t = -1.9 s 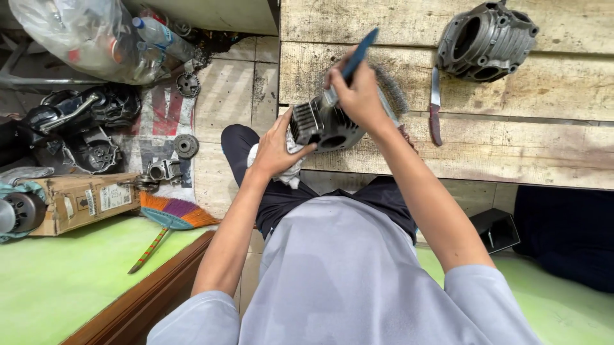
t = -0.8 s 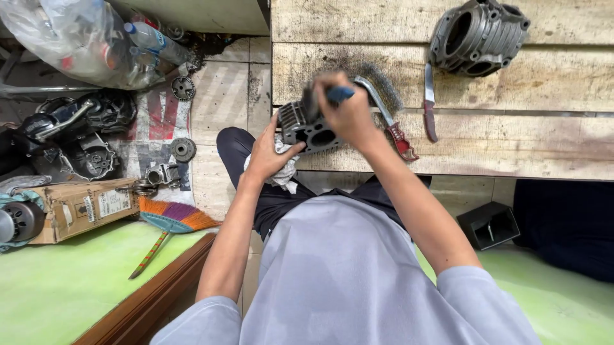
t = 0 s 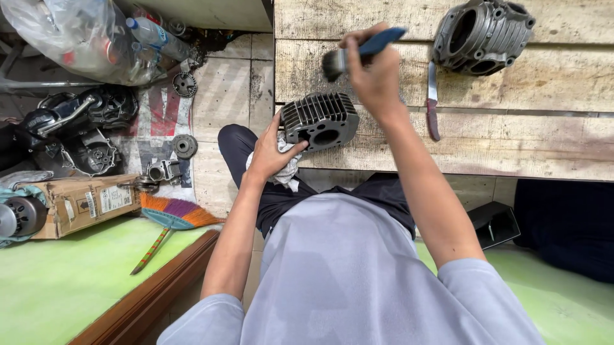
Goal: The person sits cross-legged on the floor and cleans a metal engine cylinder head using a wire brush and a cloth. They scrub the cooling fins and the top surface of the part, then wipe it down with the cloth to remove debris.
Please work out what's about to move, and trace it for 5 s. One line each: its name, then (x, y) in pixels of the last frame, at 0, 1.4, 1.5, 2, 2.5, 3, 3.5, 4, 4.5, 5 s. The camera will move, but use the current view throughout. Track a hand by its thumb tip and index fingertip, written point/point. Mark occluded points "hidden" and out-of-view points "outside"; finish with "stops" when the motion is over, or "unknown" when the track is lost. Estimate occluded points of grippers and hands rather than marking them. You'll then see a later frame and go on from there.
finned metal engine cylinder: (319, 122) (317, 123) (318, 124) (319, 125) (321, 127) (328, 116) (341, 117) (336, 130) (329, 132) (330, 132)
blue-handled paintbrush: (361, 51) (404, 58) (433, 50) (407, 71) (373, 116) (374, 111) (389, 118) (380, 129) (461, 69) (421, 73)
white cloth rag: (284, 167) (285, 168) (282, 170) (282, 171) (278, 169) (264, 150) (265, 141) (261, 159) (252, 165) (254, 165)
left hand: (307, 145)/(283, 112) (307, 148)/(280, 112) (308, 150)/(281, 113) (309, 153)/(283, 114) (309, 156)/(289, 117) (314, 141)/(299, 98) (315, 136)/(340, 109) (296, 150)/(314, 125) (284, 151)/(295, 121) (301, 150)/(297, 122)
right hand: (339, 46)/(343, 45) (383, 54)/(390, 49) (421, 39)/(427, 40) (394, 73)/(394, 79) (348, 139)/(359, 98) (351, 136)/(356, 97) (373, 127)/(369, 119) (360, 137)/(364, 135) (452, 82)/(457, 68) (413, 100)/(419, 88)

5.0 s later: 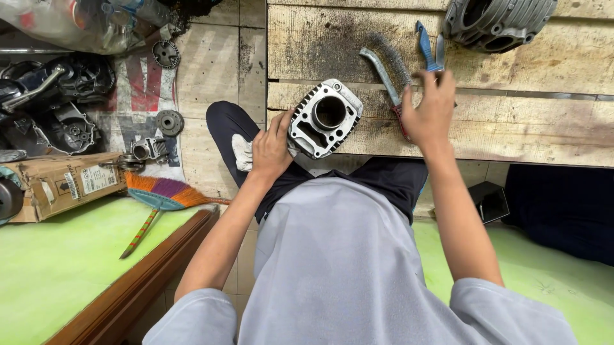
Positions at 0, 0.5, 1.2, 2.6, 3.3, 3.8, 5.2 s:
finned metal engine cylinder: (324, 119) (326, 124) (313, 124) (324, 126) (314, 127) (309, 144) (316, 147)
blue-handled paintbrush: (431, 61) (446, 77) stops
white cloth rag: (244, 153) (246, 153) (351, 107) (340, 75) (342, 136) (343, 132) (316, 124)
left hand: (293, 137)/(290, 107) (289, 155)/(295, 108) (333, 164)/(283, 124) (331, 161)/(287, 122) (317, 153)/(293, 119) (325, 167)/(287, 129) (336, 170)/(284, 134)
right hand: (413, 86)/(420, 73) (373, 136)/(380, 118) (360, 95)/(363, 75) (346, 100)/(340, 73) (315, 131)/(314, 112) (318, 149)/(315, 136) (322, 154)/(307, 134)

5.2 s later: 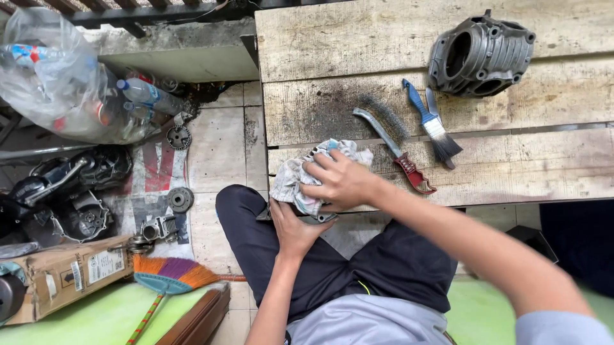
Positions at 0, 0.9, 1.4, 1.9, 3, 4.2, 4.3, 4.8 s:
finned metal engine cylinder: (315, 196) (310, 195) (323, 174) (323, 174) (328, 173) (340, 172) (337, 171) (315, 189)
red-handled wire brush: (393, 147) (393, 147) (393, 147) (392, 138) (372, 84) (364, 145) (343, 150) (373, 165)
white cloth rag: (312, 174) (307, 167) (263, 230) (251, 221) (281, 186) (320, 222) (323, 233) (316, 249)
left hand: (338, 218)/(284, 187) (332, 216)/(281, 182) (253, 259)/(267, 230) (259, 229)/(257, 224) (335, 216)/(290, 182) (337, 198)/(323, 199) (326, 202)/(324, 204) (302, 214)/(320, 212)
right hand: (320, 203)/(303, 185) (318, 170)/(313, 155) (283, 284)/(259, 254) (396, 166)/(415, 154) (373, 109)/(379, 104) (354, 193)/(368, 179) (347, 194)/(357, 179) (354, 211)/(362, 193)

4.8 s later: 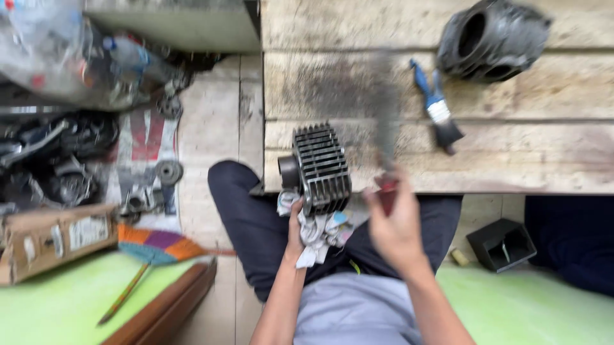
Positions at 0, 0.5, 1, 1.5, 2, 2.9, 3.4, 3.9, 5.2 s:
finned metal engine cylinder: (319, 169) (344, 166) (363, 163) (379, 139) (393, 127) (367, 141) (362, 145) stops
red-handled wire brush: (387, 144) (421, 152) (448, 159) (456, 118) (374, 116) (450, 93) (436, 106) (359, 146) (451, 80)
white cloth rag: (317, 230) (323, 228) (339, 228) (374, 215) (324, 210) (333, 193) (326, 194) (322, 192) (325, 196)
left hand: (304, 194)/(322, 192) (335, 191)/(329, 196) (336, 192)/(347, 192) (364, 162)/(386, 171) (320, 187)/(315, 188) (339, 177)/(338, 171) (330, 178)/(324, 166) (332, 176)/(321, 165) (331, 180)/(327, 172)
right hand: (361, 193)/(372, 174) (355, 217)/(385, 184) (374, 205)/(404, 188) (388, 163)/(421, 148) (367, 164)/(387, 145) (437, 114)/(454, 97) (447, 142)/(444, 127) (394, 148)/(393, 141) (460, 91)/(466, 86)

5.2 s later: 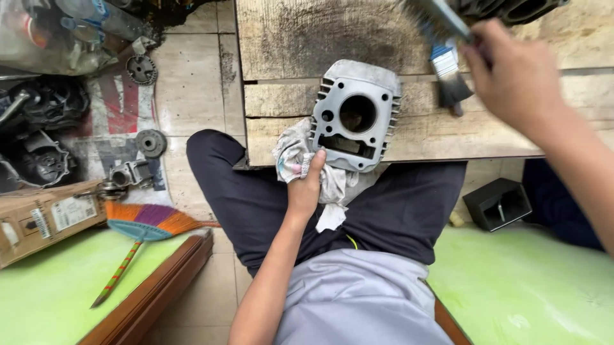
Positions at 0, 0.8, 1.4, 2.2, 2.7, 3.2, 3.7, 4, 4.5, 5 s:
red-handled wire brush: (459, 27) (396, 138) (372, 121) (369, 125) (414, 30) (354, 112) (430, 40) (436, 44) (418, 89) (388, 101)
white cloth rag: (317, 172) (314, 167) (317, 169) (318, 166) (317, 169) (310, 166) (314, 163) (312, 161) (314, 167) (316, 167)
left hand: (322, 154)/(317, 145) (325, 153)/(320, 143) (330, 155)/(325, 155) (338, 145)/(321, 152) (335, 154)/(327, 144) (335, 139)/(325, 148) (334, 150)/(325, 147) (326, 151)/(323, 144) (330, 149)/(326, 151) (341, 140)/(329, 153)
right hand: (469, 40)/(476, 33) (432, 133)/(451, 137) (407, 107)/(416, 116) (403, 118)/(412, 119) (426, 58)/(450, 66) (383, 109)/(399, 107) (449, 76)/(459, 73) (451, 78)/(463, 78) (440, 95)/(452, 99) (423, 90)/(424, 90)

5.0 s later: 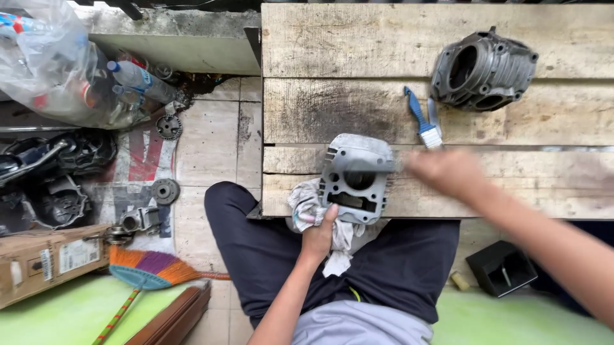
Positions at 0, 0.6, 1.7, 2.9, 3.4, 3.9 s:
finned metal engine cylinder: (357, 178) (354, 176) (353, 174) (349, 176) (352, 171) (344, 174)
red-handled wire brush: (384, 165) (359, 158) (356, 170) (371, 144) (389, 90) (424, 171)
white cloth rag: (321, 218) (321, 214) (319, 218) (316, 218) (319, 215) (268, 206)
left hand: (344, 196)/(332, 206) (343, 196)/(331, 205) (339, 216)/(332, 208) (344, 218)/(332, 203) (342, 215)/(333, 200) (293, 199)/(287, 198)
right hand: (412, 158)/(413, 157) (379, 158)/(386, 160) (379, 176)/(387, 173) (392, 143)/(411, 150) (410, 110)/(415, 111) (438, 219)/(438, 174)

